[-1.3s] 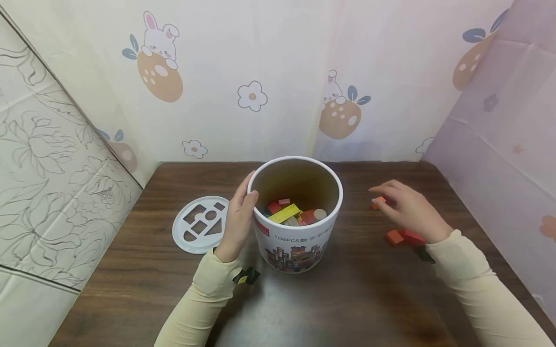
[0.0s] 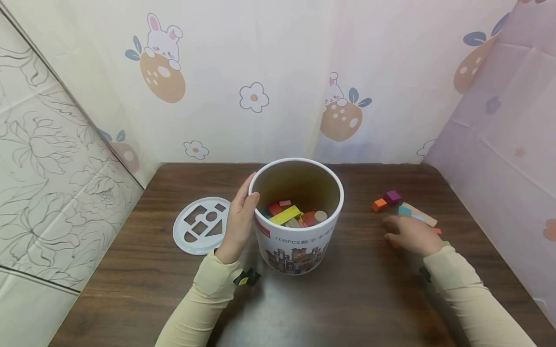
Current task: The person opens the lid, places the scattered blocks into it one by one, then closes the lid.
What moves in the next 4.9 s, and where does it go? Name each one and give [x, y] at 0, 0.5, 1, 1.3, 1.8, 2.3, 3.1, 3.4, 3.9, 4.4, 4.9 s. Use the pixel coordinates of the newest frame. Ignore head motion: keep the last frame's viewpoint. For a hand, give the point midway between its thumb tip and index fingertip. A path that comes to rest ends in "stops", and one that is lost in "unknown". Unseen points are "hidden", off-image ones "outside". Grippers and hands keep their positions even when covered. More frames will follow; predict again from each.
red-orange small block: [395, 243] [395, 240] [395, 238] [395, 236] [382, 220] [366, 192] [313, 181] [299, 189] hidden hidden hidden
right hand: [395, 231] [393, 236] [396, 243] [396, 240] [388, 221] [372, 195] [314, 188] [300, 198] [298, 200] [323, 180] [369, 163]

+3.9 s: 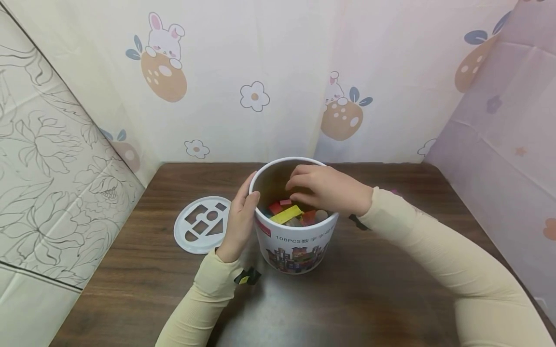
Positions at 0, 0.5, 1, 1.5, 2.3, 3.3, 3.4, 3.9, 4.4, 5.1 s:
orange small block: [379, 204] [379, 204] [379, 204] [379, 204] [377, 206] [377, 192] [376, 189] [367, 176] [345, 158] [296, 186]
right hand: [298, 199] [323, 179] [369, 163] [386, 178] [387, 200] [383, 193] [383, 192] [372, 180] [346, 163] [300, 193]

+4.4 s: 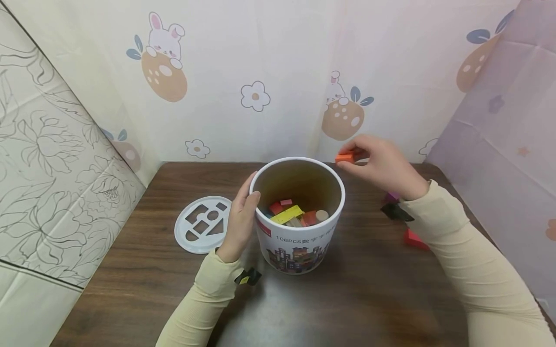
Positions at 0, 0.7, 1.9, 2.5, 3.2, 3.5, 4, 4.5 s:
orange small block: [345, 158] [296, 186] hidden hidden hidden hidden hidden hidden
purple cube: [391, 198] [391, 198] [391, 198] [391, 198] [391, 198] [391, 198] [389, 198] [385, 181]
right hand: [347, 163] [299, 194] [336, 177] [388, 162] [399, 181] [401, 187] [400, 193] [395, 178]

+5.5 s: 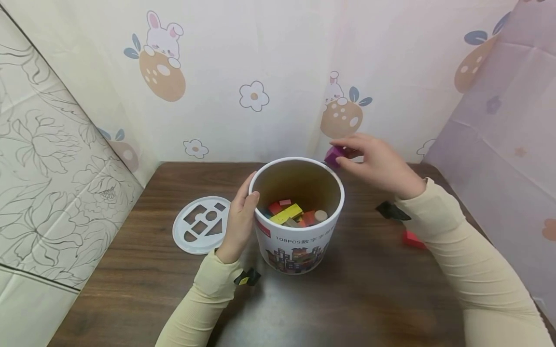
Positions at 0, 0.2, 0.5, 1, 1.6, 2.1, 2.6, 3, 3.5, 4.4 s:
purple cube: [334, 157] [321, 162] [304, 180] [292, 193] hidden hidden hidden hidden hidden hidden
right hand: [343, 153] [328, 160] [309, 180] [297, 195] [320, 187] [370, 181] [412, 203] [422, 220] [421, 233] [420, 238]

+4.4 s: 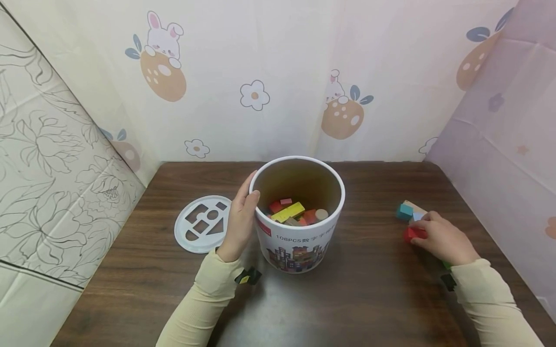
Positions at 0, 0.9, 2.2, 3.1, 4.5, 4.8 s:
red rectangular block: [415, 234] [416, 221] [327, 169] [293, 187] [286, 204] [286, 204]
right hand: [421, 237] [424, 218] [332, 171] [293, 190] [396, 165] [413, 176]

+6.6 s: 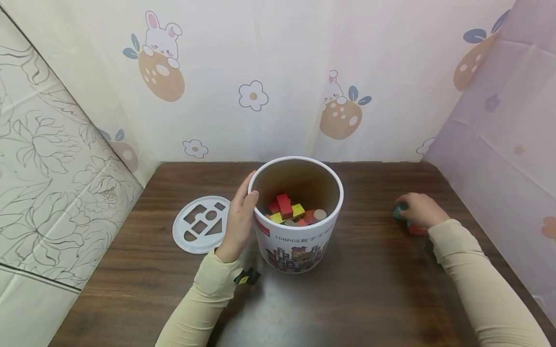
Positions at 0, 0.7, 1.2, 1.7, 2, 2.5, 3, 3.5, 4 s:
teal cube: [400, 211] [384, 190] [363, 170] [323, 166] [297, 180] [291, 195] [282, 220] stops
right hand: [407, 208] [393, 185] [372, 166] [331, 165] [303, 182] [293, 199] [299, 199] [338, 184] [401, 186]

